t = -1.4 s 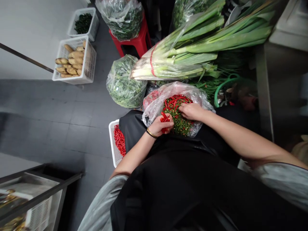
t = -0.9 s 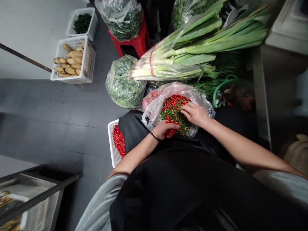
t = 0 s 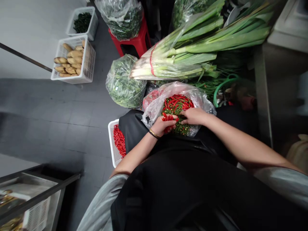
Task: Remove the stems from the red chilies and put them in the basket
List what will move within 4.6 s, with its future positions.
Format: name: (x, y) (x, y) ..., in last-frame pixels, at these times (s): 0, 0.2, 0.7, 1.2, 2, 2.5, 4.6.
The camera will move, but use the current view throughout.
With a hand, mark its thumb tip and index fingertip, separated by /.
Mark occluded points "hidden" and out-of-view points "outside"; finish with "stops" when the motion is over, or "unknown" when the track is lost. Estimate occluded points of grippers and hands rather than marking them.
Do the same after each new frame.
handful of red chilies: (169, 121) (166, 122) (172, 124) (168, 121) (165, 123) (110, 131) hidden
left hand: (178, 121)/(177, 120) (170, 123)/(172, 120) (180, 125)/(176, 126) (176, 119)/(174, 120) (172, 121)/(170, 118) (119, 123)/(117, 121) (176, 114)/(173, 117)
right hand: (179, 117)/(178, 114) (175, 105)/(174, 104) (177, 119)/(178, 122) (179, 108)/(178, 106) (177, 136)/(175, 136) (173, 103)/(174, 99) (178, 103)/(181, 103)

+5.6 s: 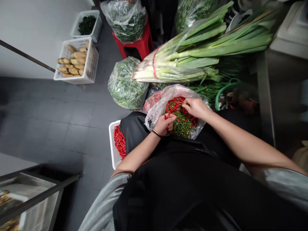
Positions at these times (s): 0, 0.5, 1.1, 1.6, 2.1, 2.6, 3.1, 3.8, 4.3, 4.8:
handful of red chilies: (168, 117) (172, 124) (176, 127) (169, 118) (169, 122) (177, 127) (172, 124) (170, 123) (174, 125) (171, 124)
left hand: (178, 119)/(176, 119) (180, 130)/(178, 130) (184, 126)/(180, 130) (178, 114)/(174, 118) (174, 119)/(172, 123) (185, 130)/(180, 129) (182, 122)/(180, 124) (179, 121)/(176, 122) (185, 128)/(177, 128) (180, 119)/(179, 123)
right hand: (182, 107)/(183, 109) (180, 109)/(184, 109) (178, 112)/(178, 110) (180, 120)/(181, 119) (177, 102)/(180, 100) (180, 120)/(185, 124) (183, 122)/(187, 123) (175, 107)/(178, 108) (173, 113)/(176, 112) (181, 125)/(183, 126)

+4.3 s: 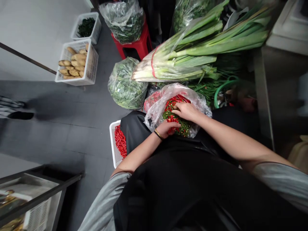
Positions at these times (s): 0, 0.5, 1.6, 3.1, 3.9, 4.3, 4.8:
handful of red chilies: (173, 123) (170, 122) (165, 118) (169, 122) (167, 118) (166, 117) (171, 122)
left hand: (183, 125)/(176, 126) (179, 117)/(178, 121) (175, 121)/(171, 120) (178, 127)/(172, 126) (174, 118)/(172, 117) (173, 119)/(173, 117) (179, 127)/(175, 125)
right hand: (172, 111)/(175, 111) (180, 123)/(182, 123) (175, 109)/(178, 117) (174, 116)/(178, 120) (176, 126)/(178, 128) (177, 104)/(179, 104) (174, 118)/(180, 123)

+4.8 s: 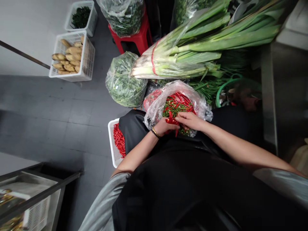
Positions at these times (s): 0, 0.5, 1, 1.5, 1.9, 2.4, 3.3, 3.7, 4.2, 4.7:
handful of red chilies: (172, 123) (171, 123) (164, 119) (167, 118) (167, 118) (167, 122) (166, 119) (171, 123) (168, 119) (160, 118)
left hand: (181, 128)/(175, 126) (180, 127)/(178, 127) (175, 123)/(174, 122) (176, 122)/(174, 119) (177, 119)/(174, 118) (174, 125)/(175, 124) (174, 123)/(176, 116) (177, 125)/(176, 124) (174, 124)/(175, 119) (169, 121)/(169, 116)
right hand: (175, 118)/(181, 123) (180, 119)/(183, 122) (181, 108)/(184, 106) (184, 107)/(188, 106) (179, 123)/(180, 125) (185, 125)/(187, 126) (181, 106)/(184, 108) (178, 112)/(178, 112) (182, 118)/(183, 118) (177, 110)/(173, 108)

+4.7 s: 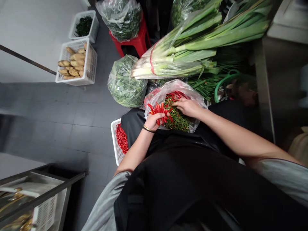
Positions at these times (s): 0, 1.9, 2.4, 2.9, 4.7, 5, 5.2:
clear plastic bag of red chilies: (176, 106) (174, 107) (177, 106) (171, 110) (168, 98) (165, 94) (163, 88)
right hand: (176, 107)/(173, 105) (166, 97)/(170, 90) (175, 107)/(170, 100) (186, 106)/(179, 96) (228, 29)/(238, 36) unknown

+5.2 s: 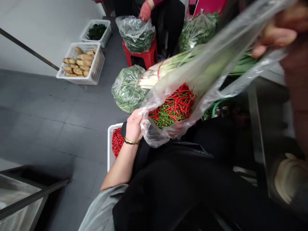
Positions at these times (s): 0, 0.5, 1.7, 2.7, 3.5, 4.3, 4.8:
clear plastic bag of red chilies: (177, 104) (187, 102) (176, 111) (179, 114) (177, 120) (182, 122) (183, 119)
left hand: (145, 111)/(145, 112) (182, 137)/(181, 136) (141, 101)/(146, 108) (138, 111)/(119, 96) (156, 109)/(147, 91) (152, 108)/(156, 118) (182, 151)/(176, 150)

